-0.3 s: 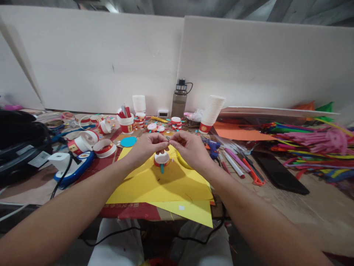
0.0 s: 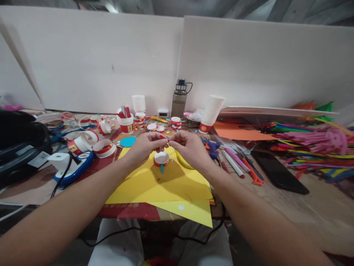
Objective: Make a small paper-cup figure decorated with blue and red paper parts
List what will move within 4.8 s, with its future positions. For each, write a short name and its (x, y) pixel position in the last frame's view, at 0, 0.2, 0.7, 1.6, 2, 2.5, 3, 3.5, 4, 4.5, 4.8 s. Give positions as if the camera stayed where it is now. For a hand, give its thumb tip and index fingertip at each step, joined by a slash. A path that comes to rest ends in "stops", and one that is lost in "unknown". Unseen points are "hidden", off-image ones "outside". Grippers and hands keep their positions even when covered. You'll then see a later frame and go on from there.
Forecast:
scissors with yellow and red handles: (180, 157) (180, 157) (180, 157) (180, 149) (194, 128) (172, 135) (177, 136) (175, 138) (175, 140) stops
small red paper piece: (166, 138) (165, 137) (165, 138) (158, 132) (158, 132) (153, 127) (147, 123) (148, 123) (150, 124) (150, 126) (150, 127)
left hand: (169, 141)/(166, 143) (168, 139)/(165, 142) (166, 135)/(164, 137) (161, 134)/(159, 135) (160, 134)/(159, 134) (155, 128)/(154, 128) (148, 125)/(149, 125) (149, 125)/(149, 125) (152, 127)/(153, 127) stops
right hand: (169, 142)/(169, 144) (167, 142)/(169, 143) (166, 141)/(168, 142) (183, 152)/(183, 146) (181, 131)/(185, 127) (174, 150)/(168, 140) (176, 148)/(175, 145) (176, 151)/(174, 148) (173, 150)/(172, 150) (170, 148)/(175, 153) (170, 148)/(175, 154)

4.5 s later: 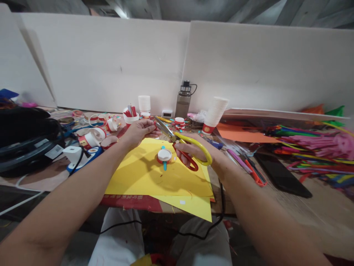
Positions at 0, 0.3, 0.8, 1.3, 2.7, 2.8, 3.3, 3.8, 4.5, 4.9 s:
scissors with yellow and red handles: (178, 137) (177, 138) (181, 133) (184, 149) (183, 154) (183, 154) (183, 154) (182, 149) (173, 135) (172, 139)
small red paper piece: (155, 125) (155, 126) (157, 128) (162, 129) (175, 138) (174, 139) (166, 133) (162, 129) (158, 124) (153, 123)
left hand: (158, 126)/(156, 127) (158, 127)/(156, 127) (159, 128)/(157, 130) (165, 130)/(163, 132) (174, 140)/(175, 140) (174, 143)/(175, 141) (168, 134)/(166, 138) (163, 130)/(161, 134) (160, 125)/(158, 126) (153, 121)/(152, 122)
right hand: (174, 146)/(178, 151) (174, 146)/(179, 151) (176, 140)/(174, 142) (187, 154)/(187, 149) (177, 137)/(178, 141) (175, 138)/(177, 143) (182, 145)/(185, 145) (186, 153)/(186, 146) (180, 144)/(173, 127) (177, 145)/(172, 134)

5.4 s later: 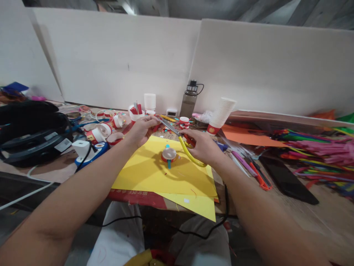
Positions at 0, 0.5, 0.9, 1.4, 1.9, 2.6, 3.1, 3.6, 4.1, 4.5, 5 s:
scissors with yellow and red handles: (181, 138) (181, 138) (182, 139) (192, 128) (183, 133) (182, 134) (182, 134) (196, 130) (203, 130) (199, 126) (183, 138)
small red paper piece: (159, 121) (159, 122) (161, 122) (168, 140) (172, 147) (173, 147) (173, 146) (178, 139) (180, 138) (166, 127) (157, 120)
left hand: (161, 122)/(158, 123) (161, 123)/(158, 124) (161, 122)/(159, 123) (175, 134)/(171, 137) (179, 145)/(177, 148) (178, 148)/(176, 149) (176, 147)/(176, 147) (180, 137)/(179, 139) (178, 135)/(178, 137) (168, 127)/(167, 129) (155, 120)/(155, 119)
right hand: (184, 145)/(178, 133) (184, 145)/(177, 133) (183, 145)/(177, 134) (184, 137)/(184, 124) (177, 142)/(176, 127) (176, 145)/(175, 129) (175, 144)/(176, 130) (181, 133)/(186, 129) (183, 134)/(189, 129) (183, 130)/(186, 127) (177, 144)/(177, 147)

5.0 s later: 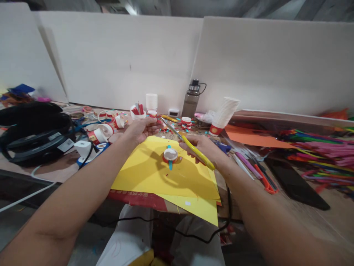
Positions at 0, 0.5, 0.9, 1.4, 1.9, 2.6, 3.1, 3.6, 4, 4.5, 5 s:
right hand: (178, 145)/(179, 148) (176, 145)/(177, 149) (176, 145)/(179, 152) (175, 145)/(183, 153) (175, 145)/(184, 153) (176, 145)/(185, 153) (177, 145)/(187, 153) (176, 146)/(182, 152) stops

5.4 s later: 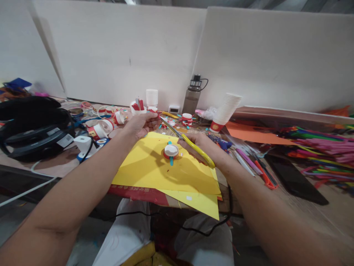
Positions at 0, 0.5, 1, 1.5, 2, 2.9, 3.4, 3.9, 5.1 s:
scissors with yellow and red handles: (184, 137) (185, 138) (185, 138) (185, 138) (183, 138) (183, 138) (184, 138) (184, 138) (191, 145)
small red paper piece: (159, 115) (159, 115) (159, 114) (158, 114) (159, 116) (159, 116) (159, 117) (159, 117) (167, 122)
right hand: (177, 143)/(183, 149) (177, 142)/(182, 149) (177, 142)/(185, 149) (177, 144)/(183, 148) (176, 142)/(180, 148) (175, 142)/(180, 149) (176, 142)/(183, 150) (177, 143)/(183, 151) (193, 149)/(195, 145)

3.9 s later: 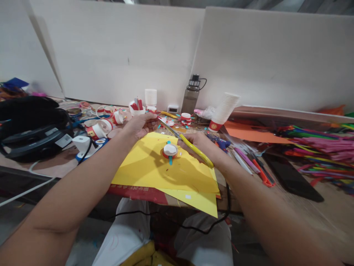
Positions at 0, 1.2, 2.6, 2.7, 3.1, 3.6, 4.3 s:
scissors with yellow and red handles: (183, 137) (190, 144) (191, 150) (191, 150) (191, 143) (192, 138) (185, 136)
small red paper piece: (158, 117) (166, 122) (182, 136) (182, 135) (175, 132) (172, 129) (163, 118)
left hand: (157, 117)/(154, 114) (169, 125)/(167, 128) (184, 135)/(183, 140) (184, 135)/(181, 140) (179, 131)/(176, 135) (174, 128)/(172, 132) (166, 119)/(160, 122)
right hand: (176, 143)/(182, 150) (192, 149)/(194, 145) (182, 132)/(183, 134) (182, 132)/(184, 134) (195, 149)/(196, 144) (196, 145)/(197, 137) (185, 142)/(180, 131)

